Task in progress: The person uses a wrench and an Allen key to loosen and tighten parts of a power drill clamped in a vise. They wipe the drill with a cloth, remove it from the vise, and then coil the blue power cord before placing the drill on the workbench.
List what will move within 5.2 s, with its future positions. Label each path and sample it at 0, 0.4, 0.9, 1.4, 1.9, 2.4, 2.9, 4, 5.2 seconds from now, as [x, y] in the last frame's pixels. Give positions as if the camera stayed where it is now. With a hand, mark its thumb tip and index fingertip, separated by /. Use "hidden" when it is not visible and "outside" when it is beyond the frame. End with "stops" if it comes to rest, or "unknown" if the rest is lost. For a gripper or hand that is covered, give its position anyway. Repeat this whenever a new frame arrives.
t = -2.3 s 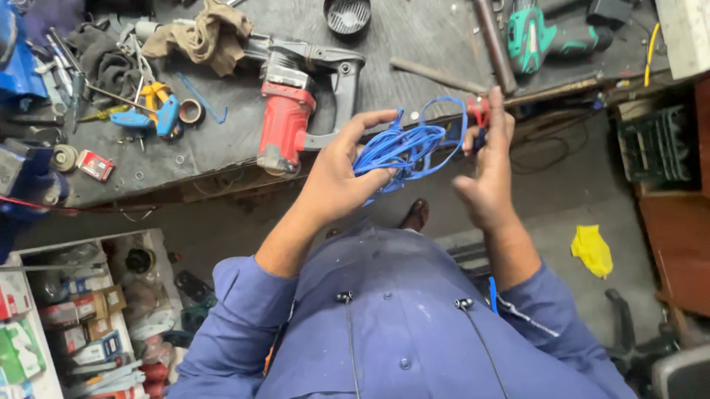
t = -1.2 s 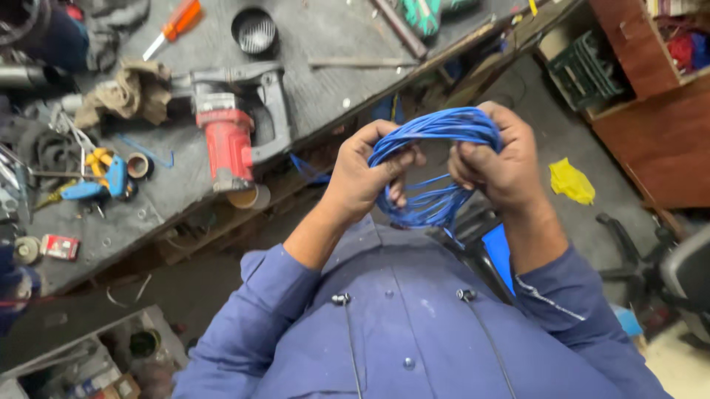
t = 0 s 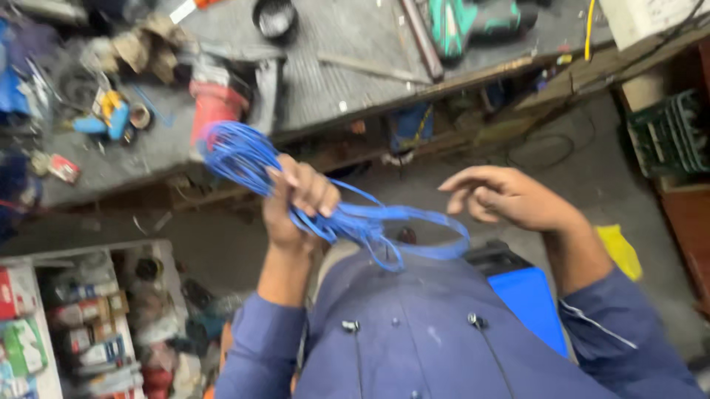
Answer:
blue power cord: [305, 197] [297, 199] [391, 184] [288, 194] [242, 200] [341, 211] [325, 216] [360, 210] [332, 204]
left hand: [276, 171]/[297, 184] [329, 185]/[322, 187] [422, 231]/[388, 160] [275, 178]/[289, 172] [249, 183]/[258, 189] [343, 194]/[351, 189] [328, 194]/[331, 202] [366, 226]/[345, 198] [342, 211]/[314, 182]
right hand: [464, 205]/[446, 197] [468, 185]/[434, 200] [405, 200]/[375, 183] [393, 255]/[386, 173] [367, 227]/[364, 216] [394, 246]/[375, 245] [372, 246]/[355, 206] [372, 220]/[373, 221] [355, 234]/[352, 230]

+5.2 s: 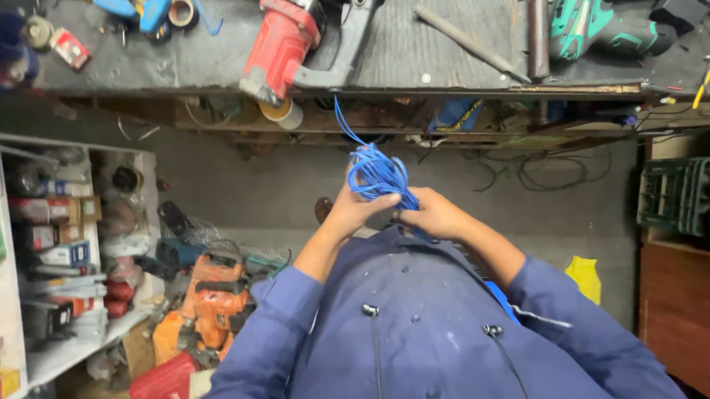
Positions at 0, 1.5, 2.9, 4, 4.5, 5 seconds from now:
blue power cord: [380, 180] [346, 142] [328, 146] [344, 163] [428, 92] [428, 102]
left hand: [397, 193]/[371, 150] [321, 192]/[311, 157] [351, 133]/[348, 130] [345, 148]/[374, 144] [380, 111]/[392, 94] [367, 112]/[397, 91]
right hand: [394, 217]/[389, 210] [326, 145]/[327, 140] [342, 118]/[360, 88] [342, 192]/[349, 189] [303, 168]/[303, 164] [307, 175]/[311, 174]

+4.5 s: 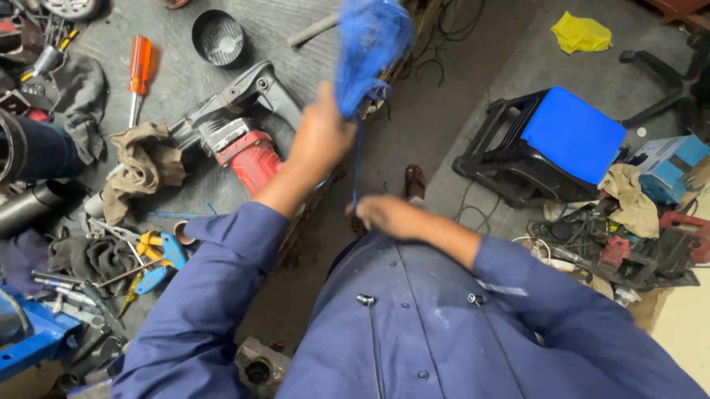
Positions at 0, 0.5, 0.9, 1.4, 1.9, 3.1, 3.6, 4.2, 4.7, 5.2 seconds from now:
blue power cord: [361, 67] [370, 70] [387, 152] [394, 140] [378, 126] [326, 81] [274, 134] [274, 98] [279, 89] [279, 87]
left hand: [351, 117]/[344, 99] [350, 126]/[349, 90] [355, 158]/[362, 134] [351, 153]/[361, 132] [353, 150]/[352, 120] [343, 120]/[316, 93] [294, 137]/[249, 133] [320, 114]/[305, 118] [278, 108]/[274, 120] [281, 107]/[262, 86]
right hand: [359, 207]/[355, 206] [364, 208]/[364, 205] [402, 133]/[397, 123] [442, 102]/[441, 100] [397, 133]/[388, 132] [432, 114]/[425, 98] [370, 133]/[373, 134] [330, 71]/[295, 96] [284, 91]/[277, 85] [280, 92]/[270, 87]

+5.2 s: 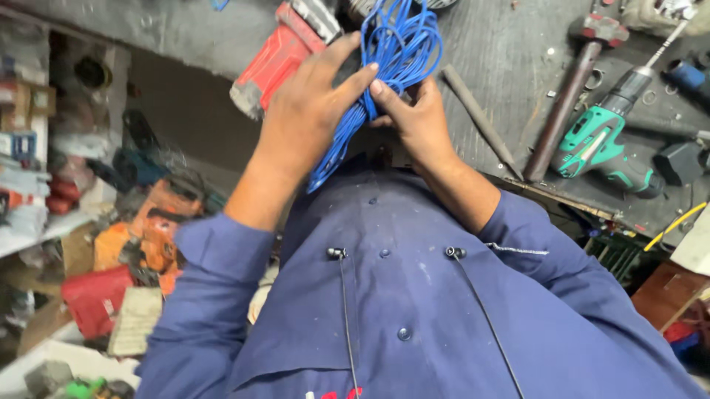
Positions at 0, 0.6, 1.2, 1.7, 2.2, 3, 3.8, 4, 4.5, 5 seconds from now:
blue power cord: [379, 83] [376, 90] [387, 124] [390, 144] [374, 97] [375, 82] [376, 77] [378, 71] [381, 63] [362, 83]
left hand: [352, 95]/[370, 70] [350, 126]/[341, 121] [322, 181]/[310, 178] [358, 143]/[367, 131] [344, 108]/[350, 99] [367, 126]/[353, 60] [355, 126]/[344, 43] [351, 115]/[343, 47] [369, 118]/[352, 44] [333, 94]/[316, 72]
right hand: [376, 83]/[385, 64] [377, 87]/[391, 65] [407, 129]/[394, 103] [403, 152]/[394, 123] [374, 97]/[387, 65] [393, 92]/[376, 77] [408, 115]/[414, 108] [401, 133]/[418, 133] [421, 138]/[406, 121] [362, 125]/[364, 101]

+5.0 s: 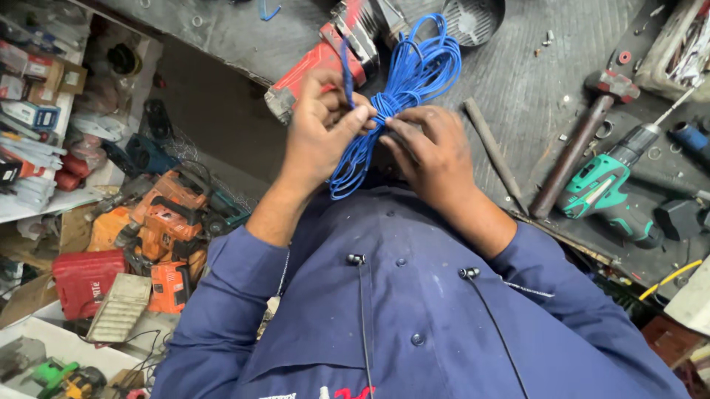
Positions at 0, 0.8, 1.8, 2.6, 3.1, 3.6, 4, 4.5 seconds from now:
blue power cord: [390, 105] [401, 104] [386, 110] [396, 109] [386, 108] [389, 109] [373, 104] [382, 96]
left hand: [362, 112]/[349, 90] [392, 138]/[391, 106] [388, 102]/[395, 98] [377, 126]/[381, 112] [353, 91]/[375, 82] [377, 135]/[358, 123] [327, 100]/[310, 119] [352, 88]/[344, 120]
right hand: [384, 144]/[390, 122] [390, 139]/[399, 133] [394, 139]/[409, 112] [398, 138]/[404, 125] [405, 121]/[403, 113] [389, 142]/[386, 114] [362, 120]/[369, 111] [348, 129]/[355, 121]

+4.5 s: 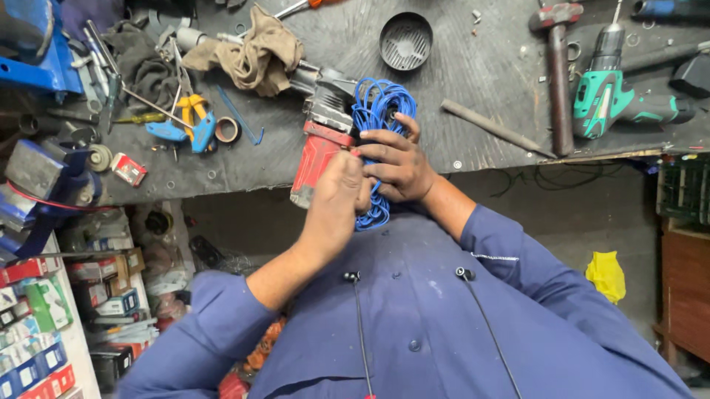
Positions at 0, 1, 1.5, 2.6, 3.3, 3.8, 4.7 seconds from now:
blue power cord: [377, 144] [379, 153] [381, 128] [369, 174] [459, 349] outside outside
red and gray power drill: [330, 127] [330, 127] [330, 127] [282, 122] outside outside outside
left hand: [355, 157]/[362, 181] [324, 168]/[303, 155] [379, 156]/[361, 141] [261, 114]/[282, 118] [565, 198]/[588, 190] [621, 364]/[598, 368] [568, 365]/[554, 333]
right hand: [366, 182]/[366, 171] [420, 185]/[424, 157] [388, 168]/[381, 122] [359, 185]/[367, 147] [443, 365]/[510, 327] outside outside

